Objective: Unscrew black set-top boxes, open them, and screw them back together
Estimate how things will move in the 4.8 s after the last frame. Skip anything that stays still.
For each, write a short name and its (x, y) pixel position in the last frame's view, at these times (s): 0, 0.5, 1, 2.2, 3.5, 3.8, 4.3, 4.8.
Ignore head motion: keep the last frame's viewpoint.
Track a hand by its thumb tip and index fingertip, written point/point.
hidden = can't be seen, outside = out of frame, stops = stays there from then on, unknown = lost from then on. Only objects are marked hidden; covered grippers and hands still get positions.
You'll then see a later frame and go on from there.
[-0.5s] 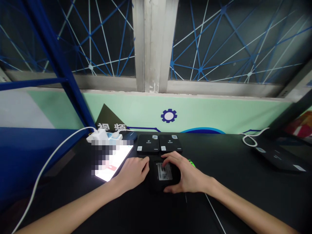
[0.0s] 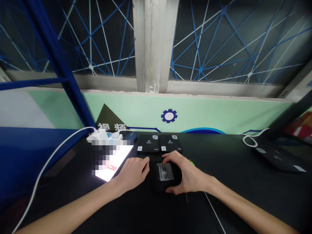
black set-top box: (165, 175) (164, 172) (164, 172) (164, 173) (163, 172) (163, 172) (163, 166) (161, 165)
left hand: (148, 162)/(145, 169) (148, 162)/(145, 169) (152, 164)/(152, 157) (159, 181)/(153, 156) (157, 183)/(152, 155) (158, 185)/(151, 158) (158, 171)/(153, 155) (154, 168)/(155, 164)
right hand: (170, 192)/(164, 166) (166, 191)/(162, 162) (165, 191)/(160, 160) (172, 193)/(162, 166) (175, 190)/(167, 156) (175, 193)/(167, 154) (172, 175)/(168, 148) (176, 166)/(172, 159)

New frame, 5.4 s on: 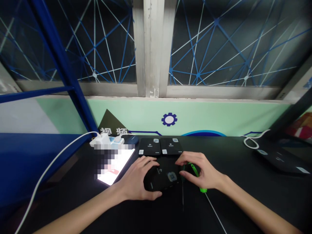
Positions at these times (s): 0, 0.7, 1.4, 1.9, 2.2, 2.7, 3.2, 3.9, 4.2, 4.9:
black set-top box: (162, 175) (162, 177) (165, 178) (173, 153) (174, 149) (172, 146) stops
black set-top box: (150, 146) (150, 146) (150, 146) (150, 146) (150, 146) (149, 150) (150, 159) (151, 163) (154, 170) (156, 170)
left hand: (160, 196)/(160, 167) (150, 166)/(140, 179) (147, 166)/(144, 172) (149, 165)/(151, 159) (150, 167)/(155, 151) (151, 167)/(154, 157) (152, 169)/(155, 167) (155, 171)/(155, 157) (157, 174)/(158, 162) (155, 172)/(156, 156)
right hand: (181, 173)/(178, 167) (166, 194)/(165, 169) (170, 200)/(163, 167) (176, 169)/(174, 148) (176, 161)/(175, 145) (176, 154)/(173, 148) (177, 152)/(172, 145) (177, 152)/(172, 144) (178, 152)/(174, 145) (174, 162)/(170, 153)

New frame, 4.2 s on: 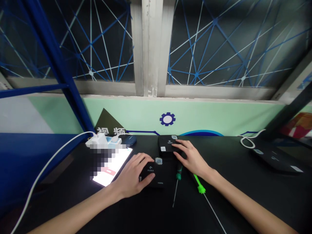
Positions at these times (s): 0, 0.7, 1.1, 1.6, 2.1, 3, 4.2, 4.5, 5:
black set-top box: (151, 171) (154, 171) (155, 171) (158, 169) (156, 174) (157, 173) (159, 178) (160, 179) (161, 179)
dark green screwdriver: (179, 177) (179, 177) (179, 177) (179, 177) (179, 177) (179, 177) (182, 162) (183, 155) (183, 155)
left hand: (154, 175)/(156, 163) (153, 173)/(153, 156) (154, 176)/(152, 157) (151, 169)/(155, 167) (155, 192)/(159, 160) (154, 192)/(158, 158) (155, 176)/(157, 159) (154, 174)/(158, 160) (152, 170)/(158, 161)
right hand: (176, 152)/(172, 145) (172, 162)/(168, 153) (168, 171)/(165, 156) (173, 174)/(167, 164) (183, 178)/(171, 173) (187, 158)/(181, 159) (182, 151)/(179, 143) (191, 147)/(189, 139) (188, 146)/(189, 140)

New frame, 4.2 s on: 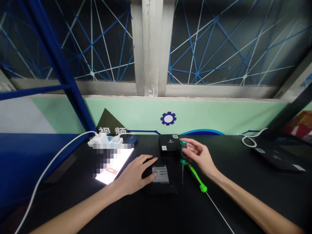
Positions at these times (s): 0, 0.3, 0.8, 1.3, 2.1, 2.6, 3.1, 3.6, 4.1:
dark green screwdriver: (183, 161) (185, 154) (185, 154) (186, 154) (183, 175) stops
lime green and black screwdriver: (203, 188) (203, 188) (203, 188) (203, 188) (203, 188) (203, 188) (203, 182) (204, 155) (190, 148)
left hand: (156, 174)/(159, 158) (156, 173)/(160, 159) (153, 168)/(160, 160) (154, 169)/(158, 160) (154, 169)/(158, 161) (154, 168)/(159, 161) (157, 167)/(161, 162) stops
right hand: (183, 150)/(181, 142) (192, 146)/(190, 138) (189, 145)/(190, 139) (188, 143)/(190, 140) (175, 161)/(176, 156) (190, 164)/(196, 165) (191, 169)/(198, 170) (197, 144)/(203, 146) (189, 142)/(191, 140)

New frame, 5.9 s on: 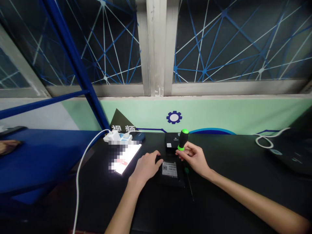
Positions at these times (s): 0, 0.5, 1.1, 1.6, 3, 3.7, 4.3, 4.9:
left hand: (162, 159)/(161, 156) (165, 172)/(160, 157) (158, 171)/(156, 158) (160, 180)/(157, 160) (160, 181)/(160, 160) (142, 162)/(138, 165) stops
right hand: (177, 153)/(181, 153) (177, 153)/(180, 155) (173, 156)/(176, 155) (175, 155)/(174, 156) (175, 155)/(176, 155) (176, 155)/(174, 156) (175, 155)/(178, 155) (174, 156)/(177, 155)

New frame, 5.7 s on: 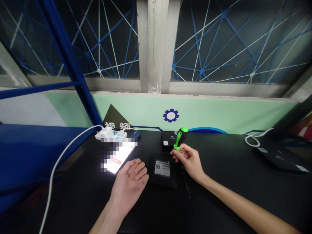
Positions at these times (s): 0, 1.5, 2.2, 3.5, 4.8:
lime green and black screwdriver: (176, 147) (187, 145) (185, 146) (185, 148) (191, 151)
left hand: (139, 161)/(135, 165) (140, 161)/(136, 164) (137, 158)/(149, 155) (138, 161)/(141, 157) (139, 161)/(131, 172)
right hand: (174, 152)/(176, 153) (182, 147)/(182, 141) (191, 140)/(182, 144) (187, 143)/(184, 145) (190, 141)/(191, 148)

